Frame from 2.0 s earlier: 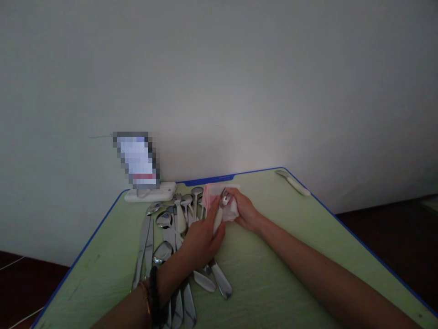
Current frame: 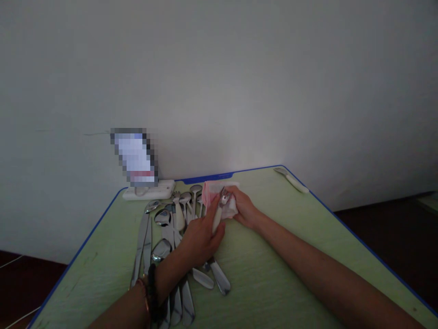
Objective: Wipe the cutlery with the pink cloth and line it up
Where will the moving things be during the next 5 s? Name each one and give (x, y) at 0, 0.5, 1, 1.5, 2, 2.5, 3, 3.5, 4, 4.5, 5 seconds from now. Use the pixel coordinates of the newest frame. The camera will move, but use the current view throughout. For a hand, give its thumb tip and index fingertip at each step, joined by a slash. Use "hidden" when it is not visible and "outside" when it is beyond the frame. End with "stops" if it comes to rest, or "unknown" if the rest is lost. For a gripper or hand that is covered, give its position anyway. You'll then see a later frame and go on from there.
right hand: (225, 188)/(223, 193) (224, 188)/(223, 194) (222, 186)/(221, 196) (242, 175)/(219, 182) (221, 189)/(218, 192) (219, 192)/(217, 193) (224, 185)/(221, 190) (221, 189)/(218, 191) (220, 189)/(219, 195) (221, 190)/(218, 196) (218, 180)/(217, 186)

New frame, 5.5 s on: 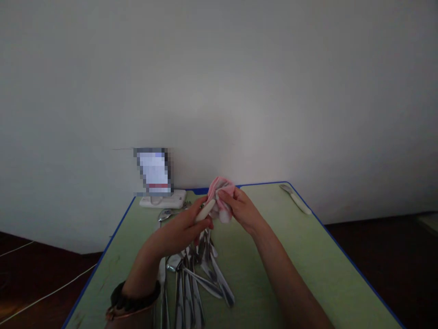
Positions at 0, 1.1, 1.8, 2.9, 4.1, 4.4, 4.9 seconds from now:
pink and white cloth: (221, 196) hidden (233, 220) (246, 238) (242, 235) (237, 213) (242, 199)
small white-handled fork: (210, 205) (203, 209) (208, 223) (200, 236) (211, 228) (211, 220) (204, 212)
left hand: (210, 221)/(214, 203) (201, 221)/(196, 231) (208, 235)/(194, 247) (199, 249)/(178, 264) (211, 235)/(200, 245) (211, 232)/(212, 224) (204, 225)/(206, 224)

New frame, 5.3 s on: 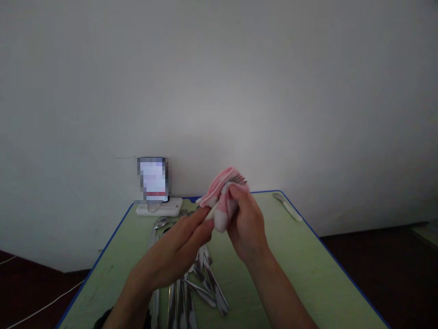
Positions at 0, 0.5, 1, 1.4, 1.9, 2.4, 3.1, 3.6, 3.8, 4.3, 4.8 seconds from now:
pink and white cloth: (223, 196) (219, 199) (213, 217) (207, 228) (230, 232) (215, 233) (234, 241) (244, 248) (238, 247) (232, 244) (235, 235)
small white-handled fork: (220, 200) (220, 199) (209, 206) (205, 219) (216, 223) (213, 227) (221, 229) (217, 230) (216, 230) (215, 228) (216, 224)
left hand: (215, 220)/(217, 232) (212, 231)/(206, 248) (190, 204)/(189, 201) (195, 212)/(195, 212) (199, 221)/(192, 226) (205, 223)/(190, 247) (213, 225)/(202, 245) (196, 217)/(183, 241) (199, 215)/(185, 237) (203, 213)/(193, 234) (201, 207)/(193, 228)
right hand: (230, 185)/(224, 189) (227, 183)/(219, 192) (208, 209)/(203, 211) (199, 225)/(200, 230) (220, 241)/(223, 237) (211, 239)/(208, 236) (221, 234)/(226, 238) (234, 247)/(231, 241) (221, 248)/(225, 244) (211, 239)/(211, 239) (230, 238)/(217, 216)

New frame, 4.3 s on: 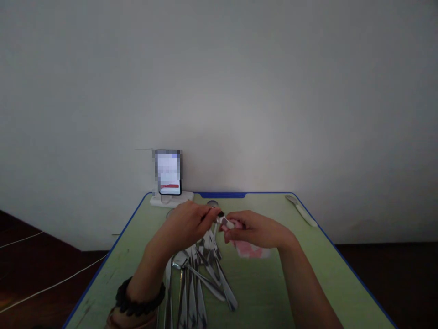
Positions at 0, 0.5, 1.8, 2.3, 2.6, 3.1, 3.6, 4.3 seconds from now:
pink and white cloth: (246, 242) (250, 233) (248, 238) (249, 246) (248, 246) (244, 248) stops
small white-handled fork: (229, 224) (230, 220) (227, 223) (228, 229) (228, 230) (227, 231) stops
left hand: (218, 209)/(207, 228) (216, 203)/(207, 222) (217, 212)/(217, 211) (219, 217)/(219, 215) (222, 218)/(220, 219) (224, 220)/(222, 218) (223, 219)/(219, 226) (225, 222)/(214, 232)
right hand: (225, 235)/(225, 235) (245, 236)/(231, 213) (231, 223)/(232, 232) (233, 234)/(232, 240) (232, 236)/(232, 242) (224, 234)/(230, 241) (225, 233)/(232, 240) (225, 237)/(228, 243)

